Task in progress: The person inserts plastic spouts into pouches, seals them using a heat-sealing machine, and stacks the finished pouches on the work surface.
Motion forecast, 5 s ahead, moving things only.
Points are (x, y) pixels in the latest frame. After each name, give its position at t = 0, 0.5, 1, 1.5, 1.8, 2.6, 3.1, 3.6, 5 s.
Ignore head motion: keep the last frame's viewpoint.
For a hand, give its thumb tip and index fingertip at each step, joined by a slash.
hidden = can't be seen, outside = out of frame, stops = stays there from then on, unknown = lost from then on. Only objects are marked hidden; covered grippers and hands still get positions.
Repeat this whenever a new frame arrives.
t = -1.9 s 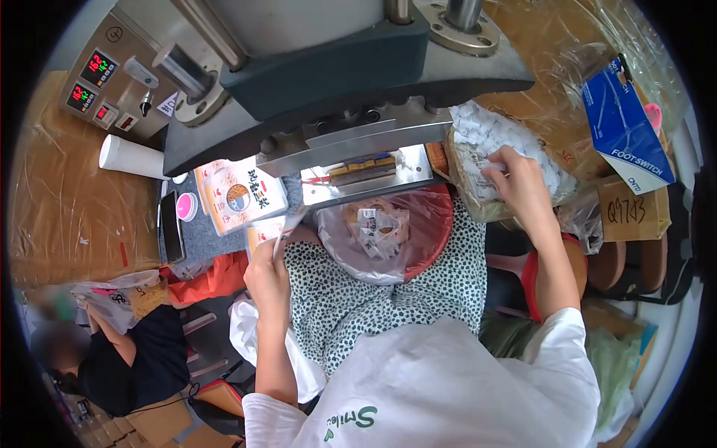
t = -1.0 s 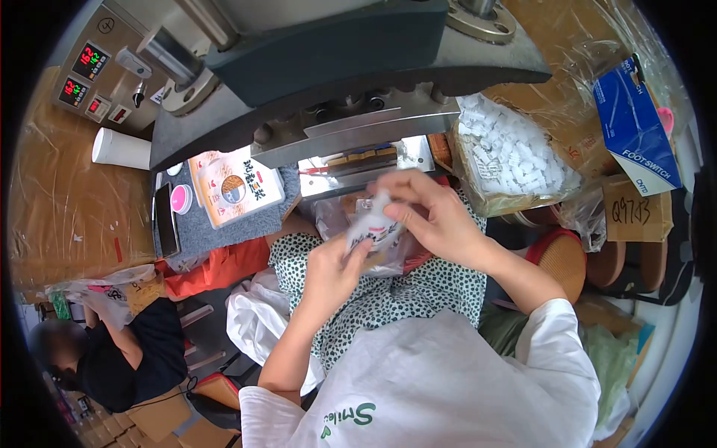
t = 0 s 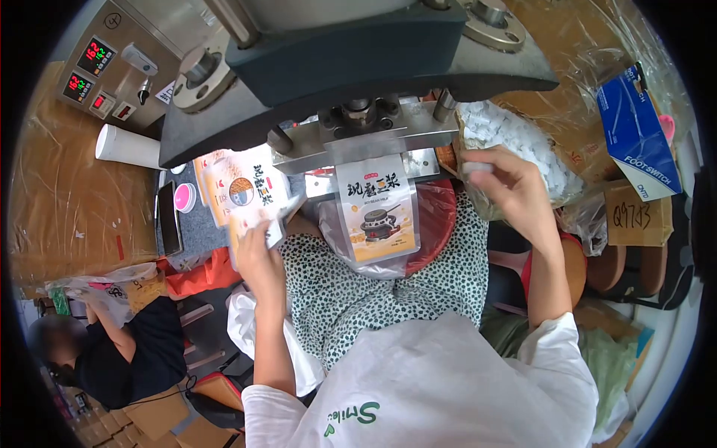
printed pouch: (264, 223) (345, 244) (381, 241) (382, 213) (382, 213) (382, 213) hidden hidden hidden
printed pouch: hidden (243, 188) (243, 188) (243, 188) (271, 213) (296, 223) (370, 247) (384, 219) hidden
printed pouch: hidden hidden hidden hidden (245, 186) (245, 186) (245, 186) (245, 186) (388, 236)
white plastic spout: (476, 168) (371, 225) (376, 174) hidden hidden hidden hidden hidden hidden
white plastic spout: hidden hidden hidden hidden hidden (489, 164) (396, 218) hidden hidden
left hand: (265, 249)/(265, 222) (323, 258)/(333, 235) (375, 222)/(378, 225) (305, 194)/(272, 175) (281, 239)/(274, 207) (296, 243)/(297, 232) (345, 251)/(352, 235) (368, 185)/(373, 185) (375, 244)/(369, 240)
right hand: (474, 179)/(469, 160) (380, 234)/(376, 220) (405, 189)/(405, 165) (483, 167)/(481, 155) (493, 165)/(489, 152) (490, 164)/(492, 157) (395, 229)/(394, 209) (482, 166)/(480, 149) (400, 220)/(394, 202)

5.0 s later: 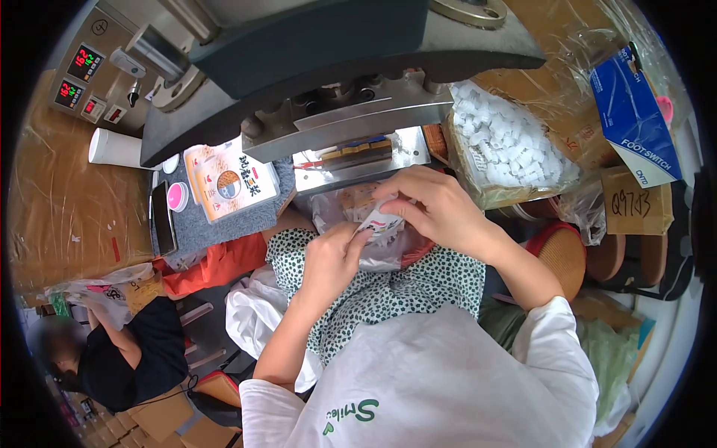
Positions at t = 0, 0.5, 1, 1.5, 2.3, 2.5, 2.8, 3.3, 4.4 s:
printed pouch: (375, 227) (371, 209) (368, 203) hidden hidden hidden hidden hidden hidden
printed pouch: (234, 181) (234, 181) (275, 227) (357, 234) (375, 228) (370, 240) (371, 207) (369, 203) hidden
printed pouch: hidden hidden (235, 183) (235, 183) (235, 183) (235, 183) (235, 183) (262, 206) (373, 210)
white plastic spout: hidden hidden (423, 186) (378, 215) (389, 204) (378, 182) hidden hidden hidden
left hand: (365, 236)/(359, 233) (357, 187)/(358, 189) (277, 249)/(279, 226) (348, 250)/(352, 234) (367, 237)/(364, 229) (371, 223)/(370, 221) (357, 171)/(365, 173) (280, 226)/(270, 203) (355, 181)/(359, 180)
right hand: (387, 210)/(382, 193) (481, 155)/(478, 141) (425, 201)/(414, 178) (381, 229)/(371, 211) (388, 221)/(384, 196) (390, 196)/(390, 163) (445, 176)/(445, 147) (468, 154)/(465, 138) (472, 153)/(472, 130)

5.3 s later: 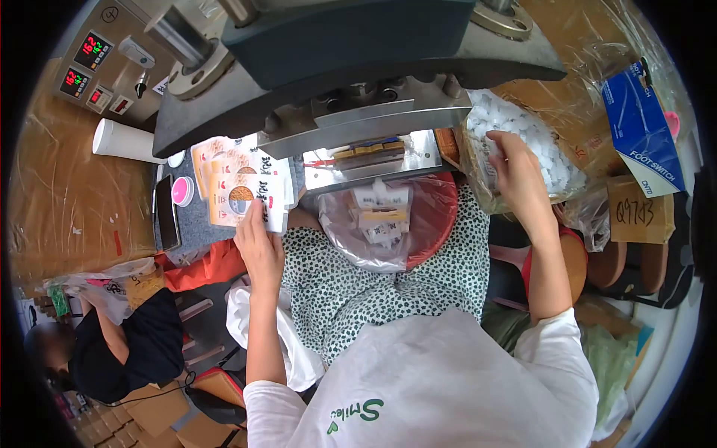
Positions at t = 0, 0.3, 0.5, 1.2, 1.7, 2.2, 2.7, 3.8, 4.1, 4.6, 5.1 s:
printed pouch: (247, 200) (276, 210) (311, 231) (393, 225) (395, 222) (396, 224) (387, 209) hidden hidden hidden hidden
printed pouch: hidden (254, 182) (254, 182) (254, 182) (254, 182) (254, 182) (254, 182) (378, 233) (385, 208) (380, 202) hidden
printed pouch: hidden hidden hidden hidden hidden hidden hidden (245, 176) (245, 176) (270, 208) (362, 235)
white plastic spout: (493, 148) (459, 180) (395, 215) (405, 197) (410, 194) (414, 193) hidden hidden hidden hidden hidden
white plastic spout: hidden hidden hidden hidden hidden hidden hidden hidden hidden (490, 156) (385, 210)
left hand: (273, 231)/(258, 201) (276, 244)/(281, 217) (308, 254)/(319, 229) (384, 236)/(377, 234) (381, 231)/(377, 227) (385, 229)/(382, 224) (366, 179)/(368, 179) (375, 225)/(373, 229) (366, 185)/(371, 191) (279, 235)/(275, 216) (341, 246)/(349, 231)
right hand: (495, 153)/(494, 137) (457, 194)/(452, 170) (393, 229)/(391, 208) (403, 207)/(398, 192) (405, 205)/(400, 191) (412, 205)/(407, 187) (487, 157)/(489, 143) (405, 195)/(404, 157) (490, 158)/(494, 140) (495, 163)/(493, 150) (384, 222)/(373, 201)

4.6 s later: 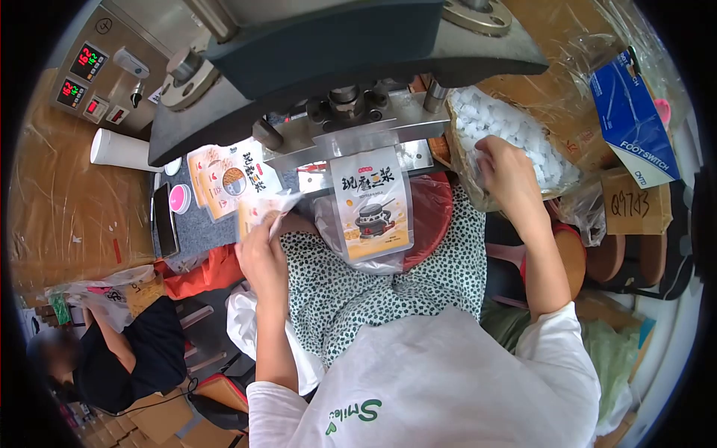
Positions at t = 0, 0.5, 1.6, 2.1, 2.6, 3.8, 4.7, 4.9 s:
printed pouch: (264, 213) (353, 236) (375, 197) hidden hidden hidden hidden hidden
printed pouch: (239, 177) (239, 177) (291, 227) (350, 235) (372, 233) (373, 220) hidden hidden
printed pouch: hidden hidden (227, 173) (227, 173) (227, 173) (239, 186) (375, 232) (377, 208)
white plastic spout: (481, 155) (376, 211) hidden hidden hidden hidden hidden hidden
white plastic spout: hidden hidden (436, 171) (376, 217) (375, 179) hidden hidden hidden
white plastic spout: hidden hidden hidden hidden hidden (493, 154) (373, 167) hidden
left hand: (275, 239)/(270, 221) (335, 248)/(342, 233) (288, 248)/(289, 229) (323, 250)/(334, 228) (364, 230)/(364, 227) (285, 205)/(244, 183) (371, 224)/(372, 226) (368, 182)/(376, 187)
right hand: (485, 161)/(483, 148) (375, 223)/(364, 203) (435, 186)/(434, 167) (400, 227)/(381, 212) (395, 189)/(394, 155) (492, 163)/(491, 150) (405, 187)/(408, 148) (457, 176)/(455, 155)

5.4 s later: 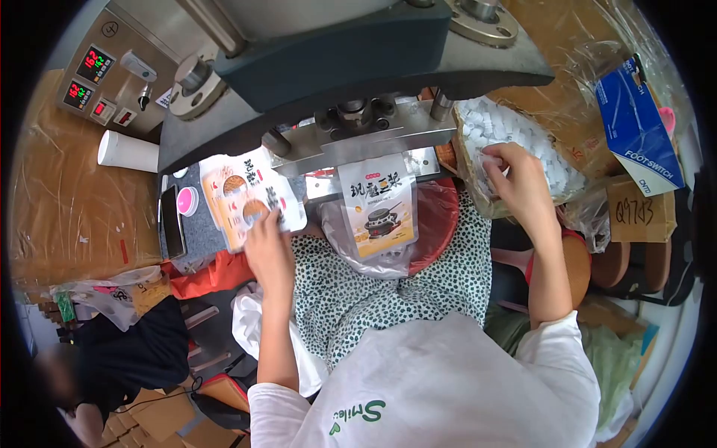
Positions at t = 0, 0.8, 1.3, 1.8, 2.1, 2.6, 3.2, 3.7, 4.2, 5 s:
printed pouch: (261, 209) (351, 245) (381, 218) (378, 209) (378, 209) (378, 209) hidden hidden hidden hidden
printed pouch: hidden (242, 188) (242, 188) (268, 213) (284, 227) (330, 232) (381, 235) (376, 213) (376, 213) hidden
printed pouch: hidden hidden hidden (243, 189) (243, 189) (243, 189) (243, 189) (243, 189) (278, 223) (385, 244)
white plastic spout: (491, 160) (374, 224) (373, 204) (372, 184) (371, 173) hidden hidden hidden hidden hidden
white plastic spout: hidden hidden hidden hidden (484, 159) (426, 193) (391, 203) hidden hidden hidden
white plastic spout: hidden hidden hidden hidden hidden hidden hidden hidden (489, 163) (385, 185)
left hand: (286, 234)/(274, 210) (344, 255)/(347, 244) (355, 185)/(358, 189) (278, 239)/(272, 212) (293, 241)/(290, 231) (320, 254)/(324, 234) (373, 250)/(371, 243) (328, 191)/(320, 187) (279, 250)/(281, 227) (379, 236)/(377, 234)
right hand: (486, 166)/(486, 154) (377, 231)/(367, 213) (483, 156)/(478, 142) (477, 167)/(472, 153) (485, 167)/(486, 155) (427, 204)/(422, 183) (398, 218)/(397, 191) (487, 168)/(490, 154) (494, 169)/(492, 155) (409, 200)/(404, 169)

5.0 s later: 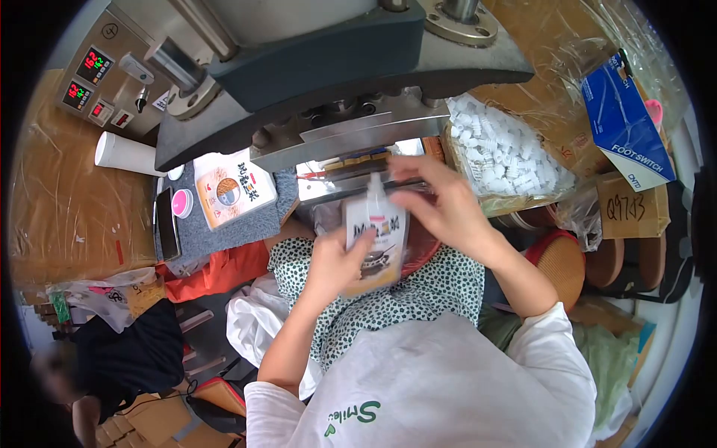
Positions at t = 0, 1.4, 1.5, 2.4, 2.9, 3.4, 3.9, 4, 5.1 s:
printed pouch: (235, 189) (366, 226) (368, 216) (375, 213) (375, 213) hidden hidden hidden hidden
printed pouch: hidden (233, 188) (233, 188) (267, 218) (304, 234) (372, 229) (369, 213) (369, 213) hidden
printed pouch: hidden hidden hidden (234, 189) (234, 189) (234, 189) (234, 189) (234, 189) (359, 233)
white plastic spout: hidden hidden hidden (478, 166) (463, 167) (389, 205) hidden hidden hidden
left hand: (370, 236)/(368, 234) (358, 205)/(363, 209) (355, 192)/(362, 196) (273, 238)/(272, 227) (303, 252)/(305, 235) (356, 249)/(355, 241) (329, 193)/(319, 189) (300, 193)/(276, 180) (351, 251)/(351, 239)
right hand: (398, 199)/(393, 169) (405, 197)/(406, 162) (433, 188)/(431, 160) (480, 176)/(482, 165) (460, 174)/(462, 158) (387, 222)/(384, 194) (472, 163)/(471, 157) (470, 167)/(467, 158) (369, 229)/(362, 203)

